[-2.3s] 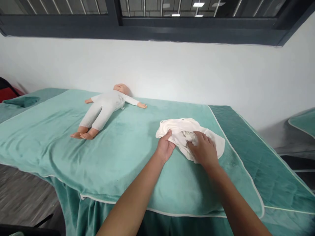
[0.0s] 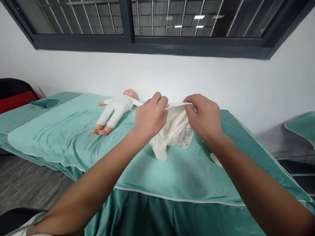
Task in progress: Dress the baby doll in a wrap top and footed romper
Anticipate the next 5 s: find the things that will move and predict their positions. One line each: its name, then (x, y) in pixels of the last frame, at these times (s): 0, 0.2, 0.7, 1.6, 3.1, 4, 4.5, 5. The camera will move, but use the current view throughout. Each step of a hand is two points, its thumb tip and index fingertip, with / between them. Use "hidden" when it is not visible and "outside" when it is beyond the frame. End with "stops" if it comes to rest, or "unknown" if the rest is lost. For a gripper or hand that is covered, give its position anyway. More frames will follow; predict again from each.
white printed wrap top: (172, 128) (172, 127) (172, 133) (164, 136) (165, 133) (164, 131) (164, 131) (171, 131)
left hand: (161, 107)/(165, 104) (149, 107)/(154, 104) (143, 106)/(142, 106) (155, 122)/(153, 115) (159, 118)/(156, 115) (159, 129)/(156, 123) (154, 129)/(154, 124) (145, 127)/(145, 121)
right hand: (191, 106)/(182, 104) (199, 111)/(188, 109) (204, 112)/(196, 112) (169, 124)/(173, 117) (171, 121)/(175, 117) (170, 130)/(174, 124) (168, 132)/(172, 127) (155, 120)/(155, 117)

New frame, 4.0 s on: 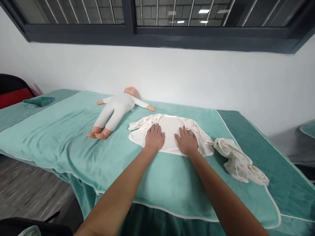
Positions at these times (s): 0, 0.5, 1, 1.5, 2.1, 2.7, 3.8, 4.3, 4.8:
white printed wrap top: (170, 134) (170, 134) (177, 135) (177, 136) (178, 138) (177, 138) (178, 137) (172, 139) (171, 138)
left hand: (164, 132)/(160, 126) (158, 133)/(158, 126) (148, 130)/(148, 123) (142, 130)/(143, 131) (134, 125)/(135, 121) (138, 123)/(141, 120) (143, 123)/(146, 119) (141, 123)/(142, 119) (158, 149)/(159, 137)
right hand: (176, 134)/(180, 127) (174, 137)/(178, 130) (159, 122)/(159, 119) (156, 120)/(157, 117) (162, 119)/(162, 116) (162, 120)/(160, 116) (162, 118)/(159, 117) (167, 117)/(166, 116) (164, 115)/(163, 114)

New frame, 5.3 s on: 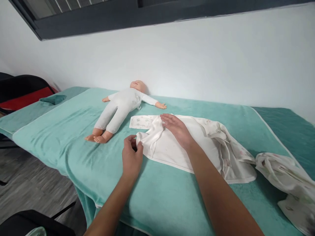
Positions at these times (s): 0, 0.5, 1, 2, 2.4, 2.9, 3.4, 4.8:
white printed wrap top: (187, 149) (188, 145) (188, 144) (186, 142) (183, 140) (181, 141) (183, 140) (182, 143)
left hand: (139, 142)/(135, 135) (143, 141)/(142, 136) (137, 142)/(135, 130) (175, 152)/(171, 157) (235, 165)/(220, 148) (221, 157)/(220, 152) (219, 155)/(220, 153) (221, 163)/(225, 163)
right hand: (165, 123)/(163, 116) (163, 121)/(162, 114) (162, 115)/(161, 112) (215, 124)/(213, 129) (222, 124)/(217, 126) (241, 129)/(242, 132) (229, 140)/(242, 132) (224, 137)/(222, 129)

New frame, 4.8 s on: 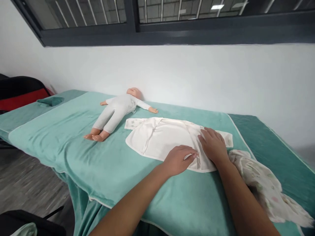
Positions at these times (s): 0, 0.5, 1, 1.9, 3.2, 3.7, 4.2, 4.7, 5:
baby doll with white cloth body: (121, 108) (121, 108) (122, 107) (172, 134) (186, 140) (185, 140) (183, 135) (169, 134) (169, 134)
white printed wrap top: (172, 138) (172, 138) (172, 138) (172, 138) (158, 142) (160, 143) (156, 141) (190, 153) (190, 154)
left hand: (195, 154)/(199, 155) (116, 113)/(112, 106) (115, 105)/(120, 108) (163, 136)/(165, 135) (142, 121)/(143, 122) (152, 123)/(152, 125) (152, 122)/(153, 124) (151, 115)/(150, 117) (148, 121)/(146, 120)
right hand: (202, 136)/(201, 130) (145, 99)/(150, 99) unknown

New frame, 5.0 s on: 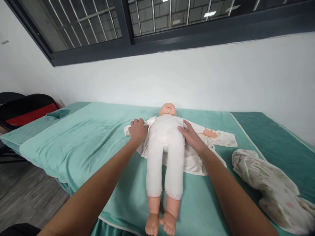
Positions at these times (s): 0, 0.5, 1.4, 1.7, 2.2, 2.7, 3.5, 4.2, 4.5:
white printed wrap top: (192, 157) (192, 157) (158, 135) (158, 136) (161, 143) (196, 152) (197, 154) (190, 145) (186, 140)
left hand: (147, 125)/(145, 125) (149, 116)/(147, 119) (152, 149)/(150, 138) (147, 149)/(150, 147) (161, 124)/(164, 125) (186, 121)/(183, 121) (189, 125)/(195, 124) (188, 129)/(188, 124) (185, 116)/(186, 117)
right hand: (179, 126)/(184, 119) (179, 126)/(184, 119) (179, 126)/(184, 119) (179, 126)/(184, 120) (179, 127)/(183, 120) (214, 123)/(215, 123) (203, 131)/(206, 133) unknown

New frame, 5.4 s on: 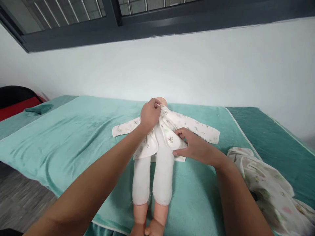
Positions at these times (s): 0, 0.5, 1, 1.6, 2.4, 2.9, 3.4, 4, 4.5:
white printed wrap top: (169, 131) (163, 130) (163, 129) (157, 134) (160, 133) (156, 132) (155, 132) (156, 132) (157, 134)
left hand: (159, 107)/(161, 105) (158, 107)/(158, 105) (157, 112)/(158, 105) (132, 164)/(137, 155) (135, 158)/(138, 159) (131, 155)/(136, 149) (133, 158)/(132, 145) (131, 154)/(134, 154) (126, 147)/(132, 147)
right hand: (173, 152)/(171, 136) (172, 151)/(179, 151) (165, 146)/(165, 147) (179, 153)/(176, 148) (181, 160)/(186, 164) (170, 144)/(164, 138) (159, 152)/(161, 155) (163, 149)/(167, 160) (174, 136)/(177, 138)

